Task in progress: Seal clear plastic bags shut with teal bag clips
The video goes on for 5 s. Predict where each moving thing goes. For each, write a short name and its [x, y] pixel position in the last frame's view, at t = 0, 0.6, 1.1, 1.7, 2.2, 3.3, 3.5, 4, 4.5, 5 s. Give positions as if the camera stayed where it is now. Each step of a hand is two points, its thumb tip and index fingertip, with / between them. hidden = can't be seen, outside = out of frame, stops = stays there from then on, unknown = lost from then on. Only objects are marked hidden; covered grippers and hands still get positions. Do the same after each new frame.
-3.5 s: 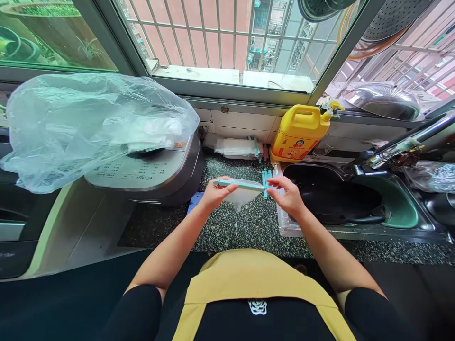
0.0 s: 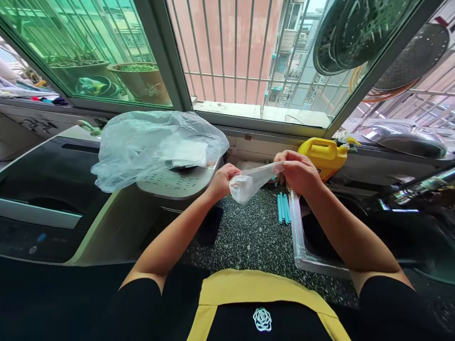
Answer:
clear plastic bag: [250, 182] [289, 194] [301, 223] [285, 236] [292, 249] [288, 258] [289, 250] [281, 230] [292, 226] [300, 217]
left hand: [242, 179]/[243, 178] [257, 195]/[259, 189] [289, 218]/[286, 221] [238, 226]/[235, 220] [269, 249]/[270, 231] [257, 246]/[255, 231] [276, 260]/[277, 255] [245, 233]/[248, 237] [258, 224]/[257, 218] [274, 209]/[273, 215]
right hand: [281, 163]/[283, 166] [323, 189]/[325, 191] [325, 237]/[328, 244] [310, 253]/[312, 260] [322, 251]/[322, 254] [311, 244]/[311, 246] [308, 238]/[308, 240] [331, 214]/[330, 216] [325, 209]/[324, 212] [325, 210]/[326, 214]

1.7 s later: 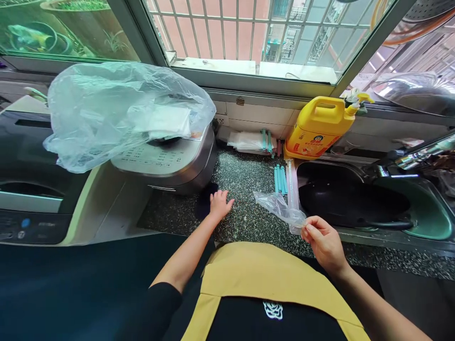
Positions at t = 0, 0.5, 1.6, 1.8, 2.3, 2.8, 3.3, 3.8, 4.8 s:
clear plastic bag: [280, 208] [287, 220] [282, 229] [284, 221] [276, 203] [288, 198] [297, 189] [269, 199] [299, 185]
left hand: [233, 200]/[231, 194] [264, 220]/[265, 203] [252, 218]/[250, 204] [271, 230]/[271, 225] [240, 207]/[242, 210] [252, 198]/[250, 192] [269, 182]/[268, 188] [250, 176]/[252, 178] [241, 186]/[242, 192]
right hand: [305, 223]/[307, 229] [318, 221]/[318, 224] [307, 215]/[307, 217] [305, 210]/[304, 212] [331, 184]/[330, 186] [327, 179]/[325, 182] [328, 180]/[329, 184] [287, 229]/[291, 227] [337, 152]/[333, 153]

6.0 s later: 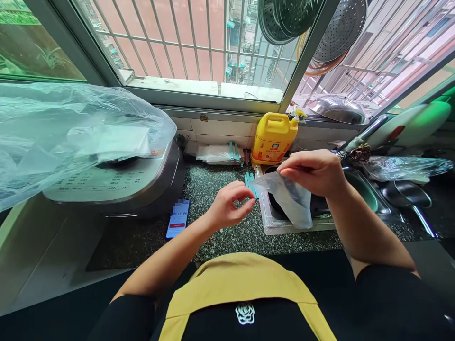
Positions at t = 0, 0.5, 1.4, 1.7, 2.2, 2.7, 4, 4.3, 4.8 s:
clear plastic bag: [287, 197] [285, 197] [234, 203] [227, 205] [218, 205] [239, 194] [235, 184] [238, 189] [216, 195]
left hand: [254, 196]/[252, 201] [255, 206]/[250, 210] [215, 191]/[211, 196] [213, 199]/[209, 205] [203, 200]/[201, 205] [213, 221]/[215, 224] [208, 202]/[202, 210] [210, 198]/[201, 208] [226, 199]/[221, 208]
right hand: [278, 174]/[277, 179] [268, 157]/[270, 162] [255, 215]/[255, 220] [279, 184]/[278, 184] [215, 164]/[220, 167] [236, 159]/[240, 161] [255, 149]/[256, 151] [255, 151]/[258, 154] [232, 202]/[229, 204]

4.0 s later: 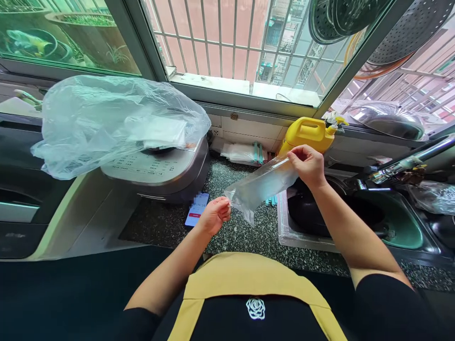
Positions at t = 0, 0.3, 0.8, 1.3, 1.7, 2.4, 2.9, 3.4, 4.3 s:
clear plastic bag: [260, 187] [263, 192] [242, 195] [246, 196] [248, 204] [245, 221] [239, 216] [230, 223] [230, 224]
left hand: [232, 200]/[224, 206] [235, 197]/[224, 204] [252, 201]/[244, 209] [255, 201]/[250, 207] [253, 218]/[245, 222] [238, 232]/[236, 237] [233, 229]/[231, 234] [220, 225]/[216, 231] [223, 230]/[220, 237]
right hand: [286, 154]/[287, 156] [285, 156]/[287, 160] [256, 205]/[253, 206] [255, 211]/[247, 210] [272, 200]/[264, 198] [250, 200]/[252, 205] [249, 201]/[244, 203] [254, 194]/[253, 199] [243, 205]/[239, 209]

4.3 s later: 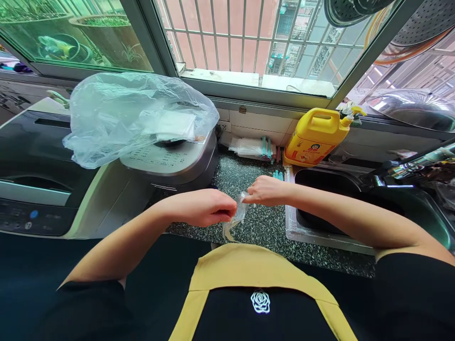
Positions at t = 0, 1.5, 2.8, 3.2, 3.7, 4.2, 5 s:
clear plastic bag: [237, 214] [256, 197] [254, 200] [253, 208] [261, 209] [257, 209] [261, 213]
left hand: [230, 218]/[227, 225] [256, 202]/[255, 207] [256, 207]/[255, 212] [226, 201]/[223, 196] [224, 207]/[225, 201] [214, 200]/[210, 196] [217, 205]/[217, 206]
right hand: [250, 197]/[246, 200] [267, 199]/[256, 186] [260, 211]/[255, 198] [266, 206]/[265, 211] [271, 204]/[271, 207] [271, 207]/[271, 212] [276, 208]/[274, 212]

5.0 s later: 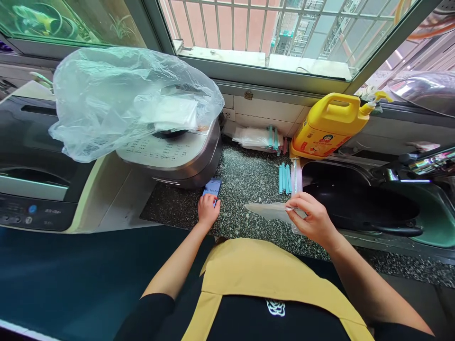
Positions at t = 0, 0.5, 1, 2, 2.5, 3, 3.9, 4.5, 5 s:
clear plastic bag: [270, 211] [279, 207] [288, 207] [274, 211] [270, 201] [277, 202] [261, 199] [251, 193] [252, 195]
left hand: [221, 199]/[221, 200] [247, 197]/[244, 186] [263, 212]/[266, 212] [276, 197]/[272, 202] [265, 182]/[261, 191] [277, 196]/[273, 199] [263, 183]/[257, 190] [233, 178]/[228, 185] [226, 185]/[224, 191]
right hand: [287, 206]/[285, 210] [301, 201]/[301, 205] [315, 207]/[315, 209] [288, 192]/[282, 195] [290, 201]/[285, 207] [277, 191]/[277, 198] [289, 183]/[288, 175] [286, 188]/[288, 186] [285, 188]/[286, 192]

